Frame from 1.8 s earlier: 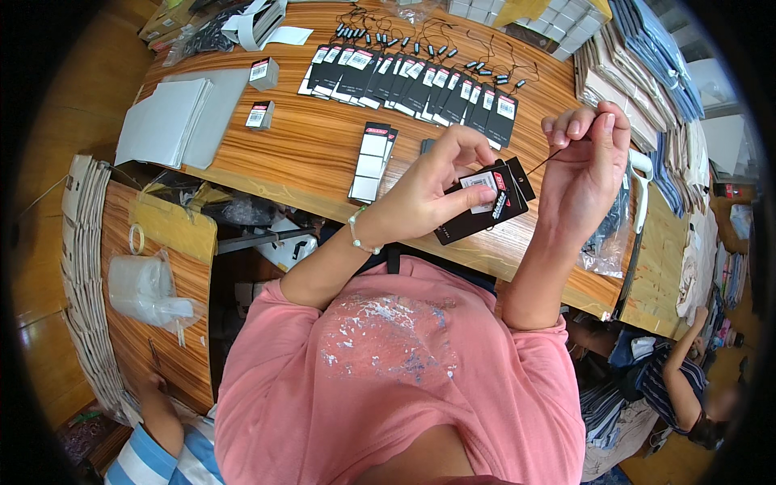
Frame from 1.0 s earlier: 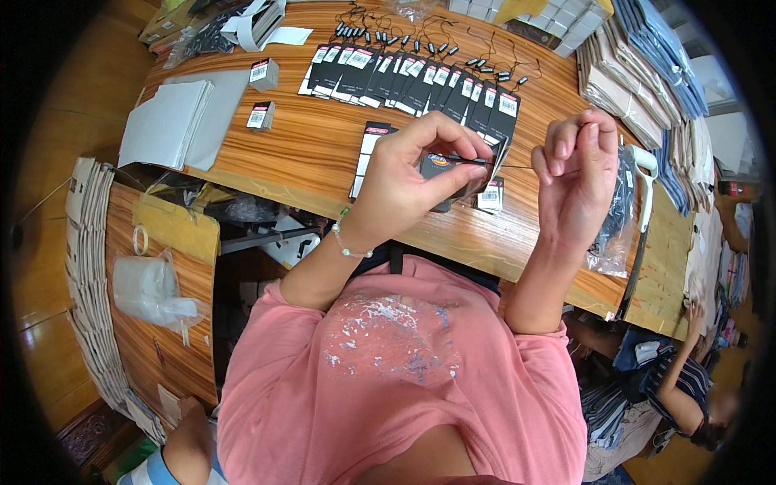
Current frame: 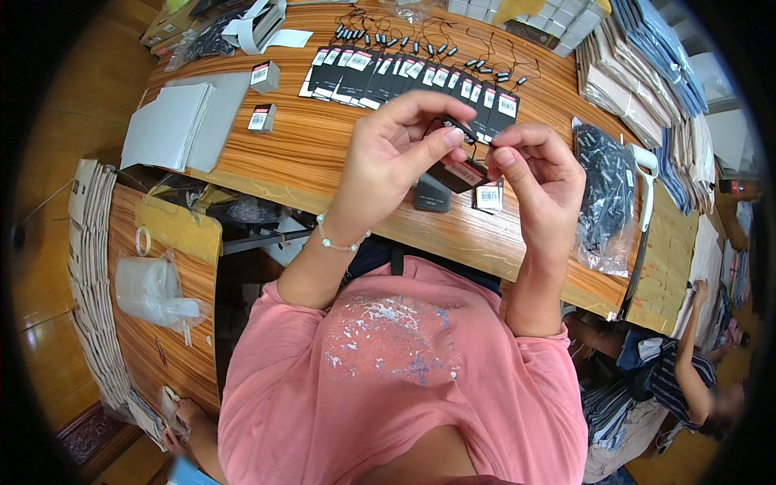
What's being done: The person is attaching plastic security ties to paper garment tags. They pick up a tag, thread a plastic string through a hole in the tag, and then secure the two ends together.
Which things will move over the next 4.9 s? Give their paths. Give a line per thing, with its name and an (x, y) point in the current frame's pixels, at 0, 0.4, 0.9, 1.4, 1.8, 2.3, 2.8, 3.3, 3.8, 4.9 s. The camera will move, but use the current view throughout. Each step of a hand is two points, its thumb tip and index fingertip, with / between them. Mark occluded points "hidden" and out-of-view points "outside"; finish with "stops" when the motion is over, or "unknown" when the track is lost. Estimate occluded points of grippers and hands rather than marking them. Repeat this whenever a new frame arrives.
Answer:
black garment tag set with string tie: (460, 171) (462, 173) (465, 181) (458, 183) (462, 191) (462, 199) (461, 208) (474, 206) (475, 195) (409, 73)
left hand: (457, 134)/(465, 115) (458, 136)/(462, 113) (461, 143)/(465, 125) (461, 151)/(467, 135) (469, 159)/(478, 146) (480, 176)/(484, 158) (484, 178)/(488, 163) (487, 185)/(491, 170) (484, 174)/(493, 154) (378, 8)/(373, 4)
right hand: (502, 149)/(502, 138) (498, 145)/(509, 132) (494, 153)/(506, 146) (502, 157)/(505, 144) (499, 175)/(502, 164) (498, 184)/(504, 175) (506, 190)/(505, 179) (502, 201)/(508, 187) (525, 179)/(519, 159) (414, 12)/(394, 10)

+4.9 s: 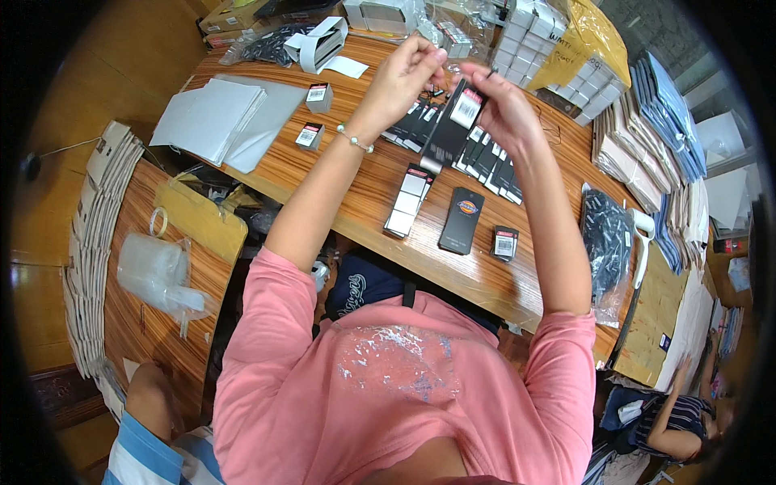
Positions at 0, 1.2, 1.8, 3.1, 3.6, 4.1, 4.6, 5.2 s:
black garment tag set with string tie: (453, 125) (414, 132) (417, 132) (417, 121) stops
left hand: (447, 65)/(442, 59) (415, 113)/(425, 98) (415, 113)/(422, 97) (332, 160)/(319, 143) (332, 160)/(315, 142) outside outside (556, 117)/(550, 120)
right hand: (473, 74)/(457, 68) (492, 20)/(483, 31) (478, 33)/(469, 41) unknown

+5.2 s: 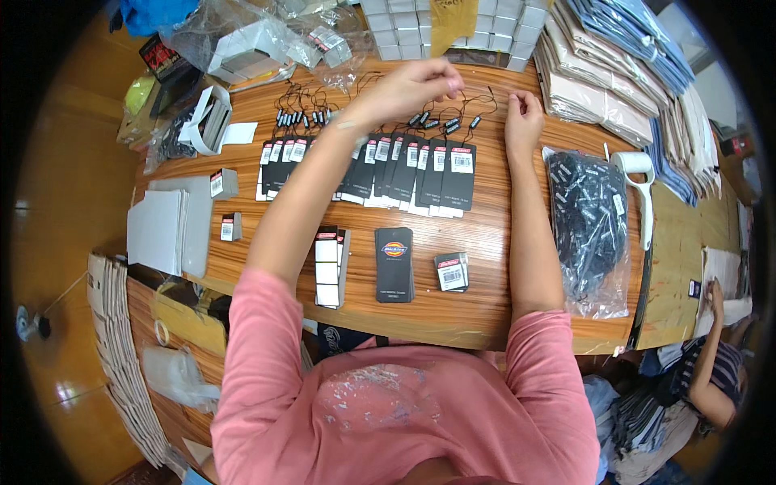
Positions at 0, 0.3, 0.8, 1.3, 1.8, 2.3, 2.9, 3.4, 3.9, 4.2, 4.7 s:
left hand: (449, 93)/(447, 98) (443, 100)/(430, 93) (444, 71)/(441, 67) (398, 72)/(397, 68) (459, 128)/(472, 120) (448, 112)/(453, 78) (455, 132)/(471, 118) (446, 192)/(467, 173) (435, 190)/(457, 170) (367, 112)/(376, 96) (326, 112)/(311, 116)
right hand: (507, 94)/(506, 93) (497, 94)/(496, 93) (478, 97)/(479, 92) (480, 97)/(480, 94) (495, 95)/(489, 91) (492, 94)/(486, 91) (490, 94)/(485, 90) (491, 93)/(486, 90) (490, 100)/(482, 97) (493, 99)/(486, 97) (494, 98)/(488, 96)

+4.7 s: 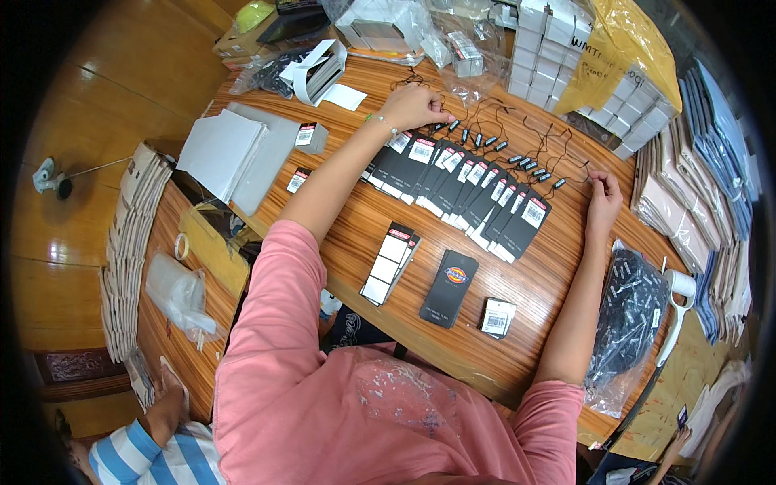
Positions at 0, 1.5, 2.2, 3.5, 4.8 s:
left hand: (447, 116)/(431, 112) (428, 82)/(429, 76) (438, 80)/(434, 77) (397, 82)/(417, 83) (392, 79)/(409, 75)

